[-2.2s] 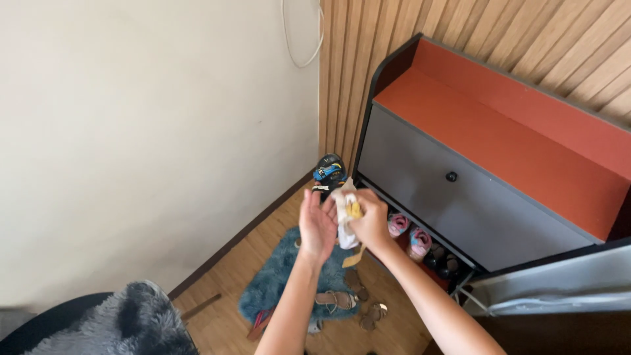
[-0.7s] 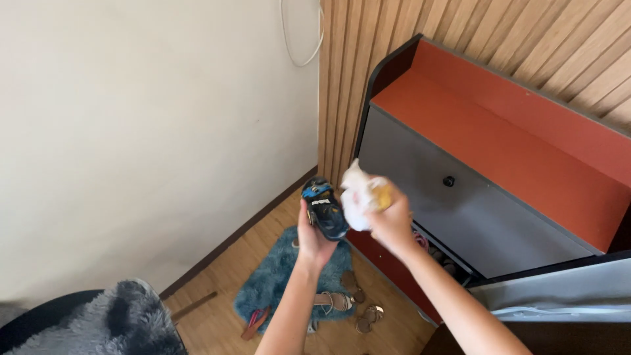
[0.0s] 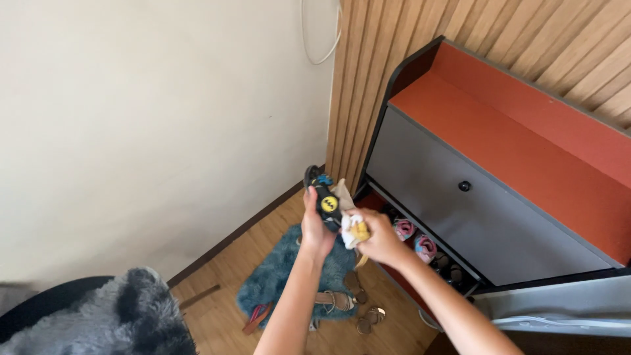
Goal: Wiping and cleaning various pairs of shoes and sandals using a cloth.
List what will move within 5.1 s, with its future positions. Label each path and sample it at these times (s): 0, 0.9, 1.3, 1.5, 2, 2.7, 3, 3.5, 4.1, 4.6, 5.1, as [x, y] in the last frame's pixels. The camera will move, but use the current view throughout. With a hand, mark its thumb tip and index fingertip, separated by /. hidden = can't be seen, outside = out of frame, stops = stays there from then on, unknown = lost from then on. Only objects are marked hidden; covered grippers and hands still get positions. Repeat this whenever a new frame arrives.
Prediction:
black and blue Batman kid's sandal: [323, 198] [323, 199] [321, 194] [315, 195] [324, 194] [318, 197] [332, 215] [337, 218] [339, 202] [343, 221] [352, 227]
white cloth with yellow trim: [350, 219] [350, 211] [346, 211] [342, 208] [348, 228] [376, 202] [344, 183] [350, 183] [374, 193] [352, 186] [376, 207]
left hand: [310, 184]/[311, 180] [316, 192]/[317, 187] [318, 191]/[319, 185] [306, 192]/[323, 193] [306, 184]/[331, 194] [295, 183]/[319, 181] [310, 190]/[320, 192] [322, 182]/[334, 190] [346, 193]/[348, 201] [350, 204]/[354, 207] [354, 224]/[359, 213]
right hand: [354, 241]/[342, 214] [345, 231]/[339, 218] [338, 222]/[334, 204] [332, 225]/[332, 217] [346, 237]/[338, 215] [376, 181]/[383, 186] [327, 203]/[330, 189] [328, 189]/[335, 190] [378, 176]/[376, 183] [342, 204]/[336, 181] [372, 175]/[367, 180]

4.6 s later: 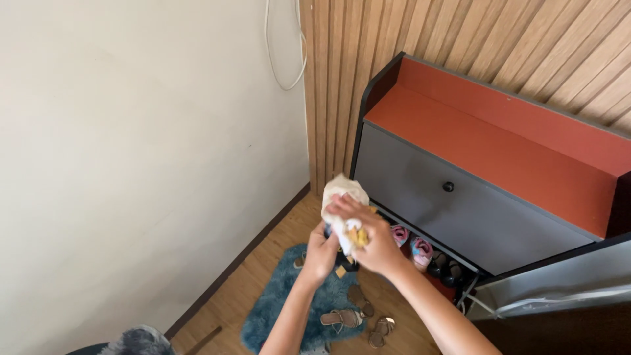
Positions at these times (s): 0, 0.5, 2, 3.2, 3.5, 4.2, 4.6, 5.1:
black and blue Batman kid's sandal: [341, 245] [350, 250] [316, 228] [347, 239] [335, 231] [330, 264] [337, 261] [346, 244]
white cloth with yellow trim: [344, 210] [370, 225] [340, 243] [381, 245] [356, 248] [342, 280] [368, 295] [369, 304]
left hand: [344, 227]/[349, 229] [353, 247]/[356, 234] [295, 211]/[326, 216] [350, 261]/[345, 243] [330, 258]/[334, 247] [322, 287]/[322, 272] [328, 273]/[321, 271] [338, 255]/[333, 247]
right hand: [337, 229]/[328, 208] [362, 195]/[357, 200] [330, 264]/[326, 243] [381, 234]/[380, 224] [339, 262]/[344, 245] [342, 277]/[347, 264] [373, 294]/[375, 278] [362, 289]/[369, 295]

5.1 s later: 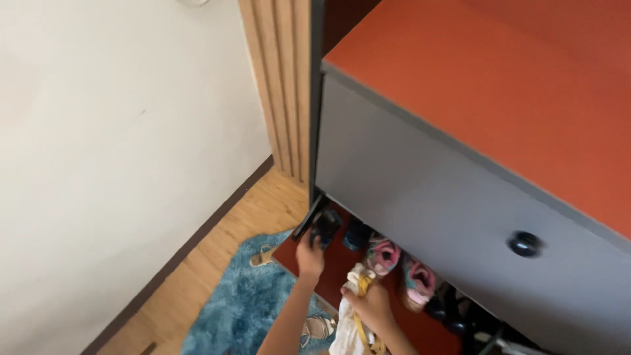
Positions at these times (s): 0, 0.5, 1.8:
black and blue Batman kid's sandal: [326, 227] [334, 220] [340, 188]
white cloth with yellow trim: [354, 311] [353, 309] [325, 345]
left hand: [317, 240]/[311, 229] [326, 233]/[319, 218] [293, 333]/[293, 321]
right hand: [346, 291]/[355, 298] [351, 290]/[354, 293] [326, 343]/[333, 319]

